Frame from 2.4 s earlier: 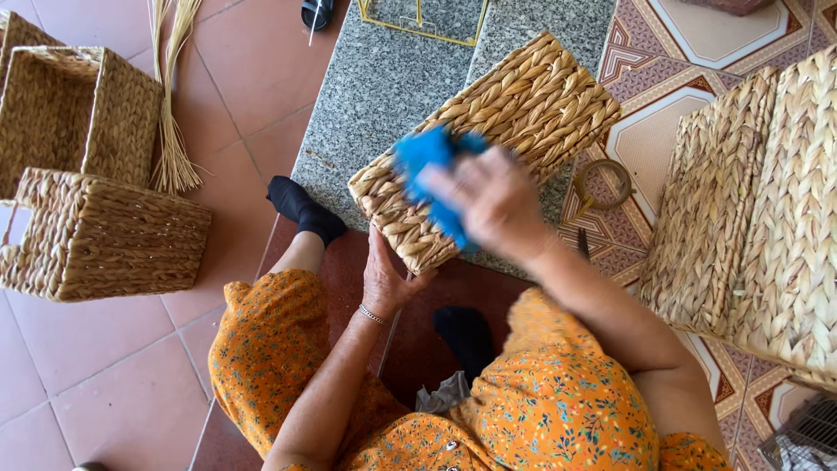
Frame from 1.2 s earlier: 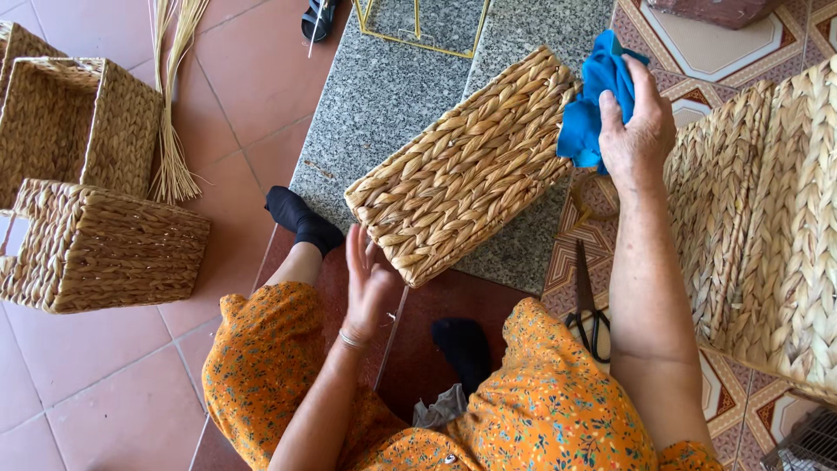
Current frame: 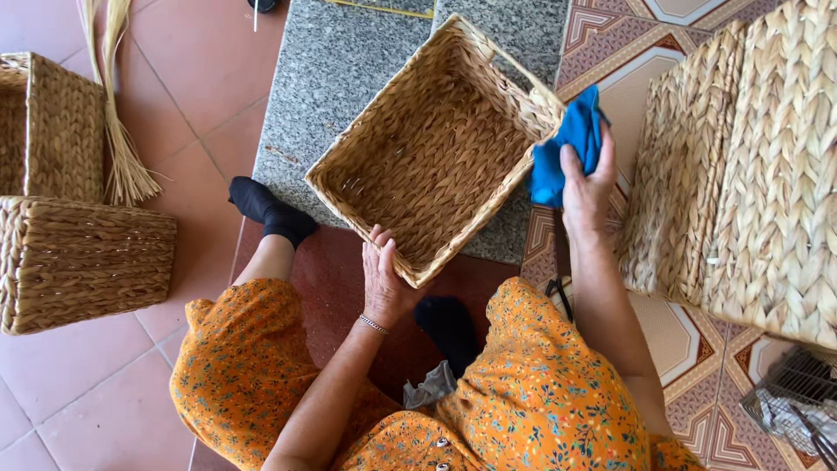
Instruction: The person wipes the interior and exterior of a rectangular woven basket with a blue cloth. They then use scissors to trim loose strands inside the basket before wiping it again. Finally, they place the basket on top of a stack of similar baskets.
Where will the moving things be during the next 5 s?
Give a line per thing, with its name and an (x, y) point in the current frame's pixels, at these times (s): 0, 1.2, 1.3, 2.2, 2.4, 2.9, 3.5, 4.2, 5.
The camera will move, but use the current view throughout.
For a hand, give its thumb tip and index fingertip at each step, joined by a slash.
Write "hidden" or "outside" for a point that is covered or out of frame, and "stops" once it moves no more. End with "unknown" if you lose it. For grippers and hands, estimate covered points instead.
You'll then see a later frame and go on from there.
rectangular woven basket: (434, 150) (446, 156) (449, 151) (459, 148) (454, 147) (443, 153) (441, 140) (443, 166) (435, 177)
blue cloth: (565, 147) (594, 185) (607, 171) (592, 163) (591, 164) (584, 167) (478, 233) (511, 71) (489, 71)
left hand: (431, 274)/(392, 240) (405, 287)/(393, 247) (396, 294)/(387, 245) (524, 207)/(541, 180) (534, 205)/(531, 172) (532, 206)/(536, 180) (370, 220)/(313, 185) (370, 241)/(325, 192) (370, 237)/(329, 193)
right hand: (569, 145)/(602, 115) (591, 183)/(611, 155) (605, 172)/(631, 146) (581, 172)/(602, 136) (579, 173)/(600, 137) (576, 174)/(595, 139) (486, 261)/(474, 230) (508, 71)/(503, 37) (479, 81)/(466, 56)

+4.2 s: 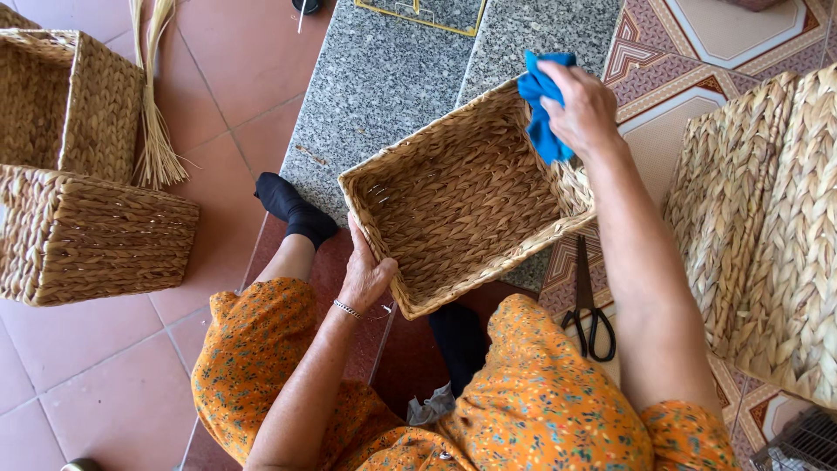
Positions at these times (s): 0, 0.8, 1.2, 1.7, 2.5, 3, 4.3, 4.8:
rectangular woven basket: (471, 196) (462, 207) (474, 195) (468, 208) (461, 210) (459, 200) (459, 191) (462, 173)
blue cloth: (544, 102) (523, 102) (365, 154) (511, 99) (497, 106) (357, 262) (488, 264) (422, 297)
left hand: (387, 262)/(344, 209) (387, 258)/(349, 209) (391, 262)/(350, 210) (394, 262)/(353, 211) (381, 244)/(350, 214) (306, 242)/(359, 217) (375, 240)/(346, 206) (369, 235)/(347, 210)
right hand: (541, 102)/(540, 68) (511, 110)/(501, 85) (369, 173)/(338, 173) (506, 110)/(491, 81) (510, 113)/(506, 71) (373, 283)/(340, 263) (523, 273)/(487, 253) (434, 321)/(406, 302)

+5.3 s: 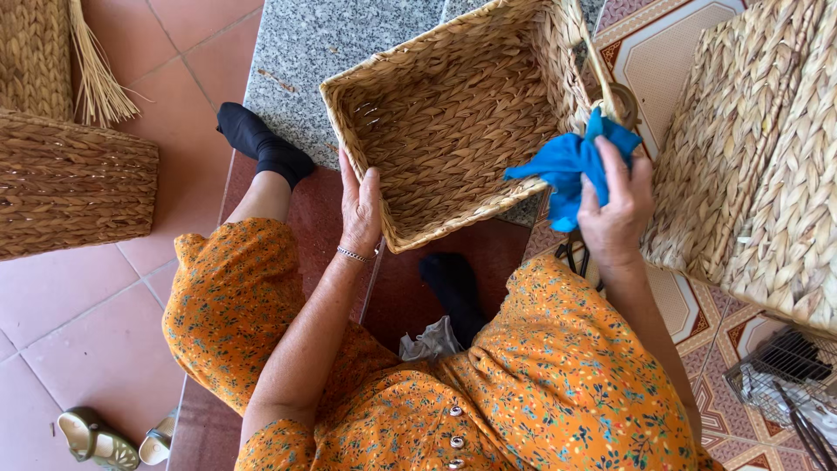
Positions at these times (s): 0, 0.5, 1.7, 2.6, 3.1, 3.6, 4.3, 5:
rectangular woven basket: (468, 115) (473, 112) (474, 106) (479, 106) (473, 100) (478, 99) (475, 99) (466, 103)
blue cloth: (575, 167) (506, 191) (590, 160) (594, 166) (681, 163) (666, 164) (686, 171) (686, 165)
left hand: (374, 172)/(340, 148) (382, 191)/(347, 157) (490, 222)/(500, 192) (505, 202)/(502, 200) (509, 196)/(502, 191) (520, 181)/(516, 178) (565, 162)/(565, 156) (553, 158)/(549, 159)
right hand: (585, 177)/(600, 143) (527, 206)/(542, 172) (583, 173)/(618, 142) (565, 183)/(604, 153) (674, 181)/(724, 169) (653, 180)/(703, 162) (677, 186)/(728, 173) (674, 182)/(724, 168)

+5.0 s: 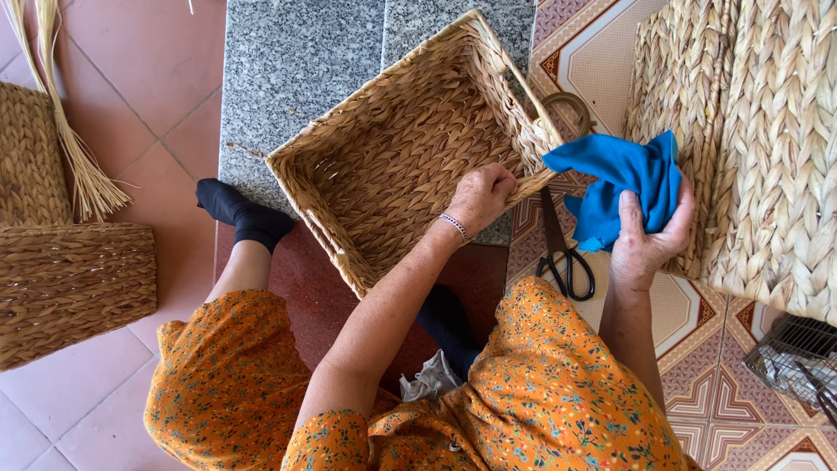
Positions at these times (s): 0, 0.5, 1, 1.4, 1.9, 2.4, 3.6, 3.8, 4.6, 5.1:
rectangular woven basket: (413, 150) (409, 160) (411, 169) (400, 172) (420, 162) (405, 178) (425, 191) (419, 187) (426, 191) (426, 185)
blue cloth: (620, 183) (601, 179) (436, 277) (563, 211) (555, 207) (554, 192) stops
large black-handled scissors: (557, 246) (557, 246) (557, 246) (557, 246) (557, 246) (556, 256) (427, 188) (426, 187) (433, 192) (454, 169)
left hand: (511, 183)/(509, 184) (478, 216)/(472, 199) (427, 280)/(422, 266) (418, 283)/(402, 248) (346, 259)/(317, 212) (336, 279)/(294, 230) (348, 274)/(305, 230) (345, 274)/(302, 231) (351, 271)/(309, 229) (350, 267)/(307, 226)
right hand: (628, 190)/(675, 168) (603, 189)/(643, 163) (477, 263)/(467, 242) (612, 196)/(652, 174) (562, 222)/(589, 195) (552, 288)/(563, 278) (438, 212)/(431, 177) (439, 214)/(432, 180) (443, 212)/(440, 181) (463, 194)/(462, 164)

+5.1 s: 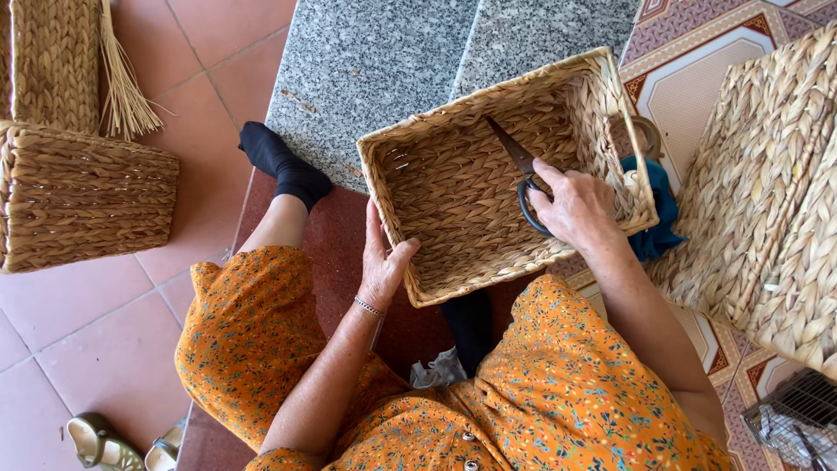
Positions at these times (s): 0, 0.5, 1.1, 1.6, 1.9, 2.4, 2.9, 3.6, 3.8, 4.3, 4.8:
large black-handled scissors: (528, 167) (537, 175) (567, 153) (565, 147) (575, 155) (567, 152) (569, 158) (571, 155) (568, 157) (563, 158) (597, 150)
right hand: (534, 194)/(538, 163) (540, 193)/(544, 167) (566, 181)/(579, 155) (563, 171)/(574, 153) (572, 184)/(586, 156) (564, 180)/(574, 162) (567, 187)/(580, 160) (568, 182)/(584, 154) (565, 184)/(578, 157) (562, 181)/(575, 161) (599, 181)/(608, 153)

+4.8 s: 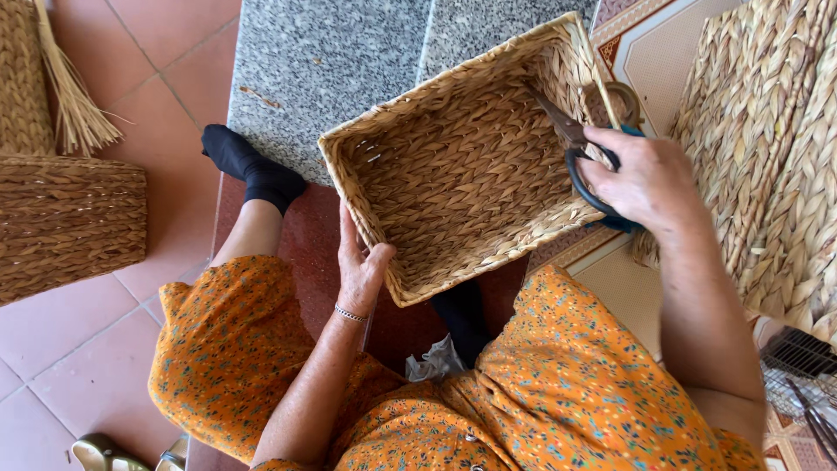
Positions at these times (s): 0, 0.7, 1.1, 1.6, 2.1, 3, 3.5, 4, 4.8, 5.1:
rectangular woven basket: (479, 160) (473, 163) (450, 167) (455, 164) (453, 164) (451, 170) (451, 172) (453, 174) (439, 172) (433, 178)
large black-handled scissors: (577, 136) (588, 198) (588, 202) (555, 217) (533, 241) (550, 248) (549, 254) (538, 254) (568, 256) (564, 260)
left hand: (385, 248)/(346, 191) (383, 255)/(347, 201) (348, 240)/(317, 182) (326, 231)/(302, 176) (324, 235)/(309, 194) (473, 227)/(476, 212) (466, 223)/(473, 217) (474, 221)/(480, 213) (478, 213)/(500, 187) (491, 209)/(507, 187)
right hand: (581, 167)/(589, 136) (595, 224)/(600, 197) (602, 234)/(603, 201) (571, 266)/(567, 208) (553, 284)/(544, 230) (569, 300)/(563, 241) (573, 298)/(557, 240) (556, 290)/(546, 244) (600, 258)/(586, 285) (592, 259)/(584, 283)

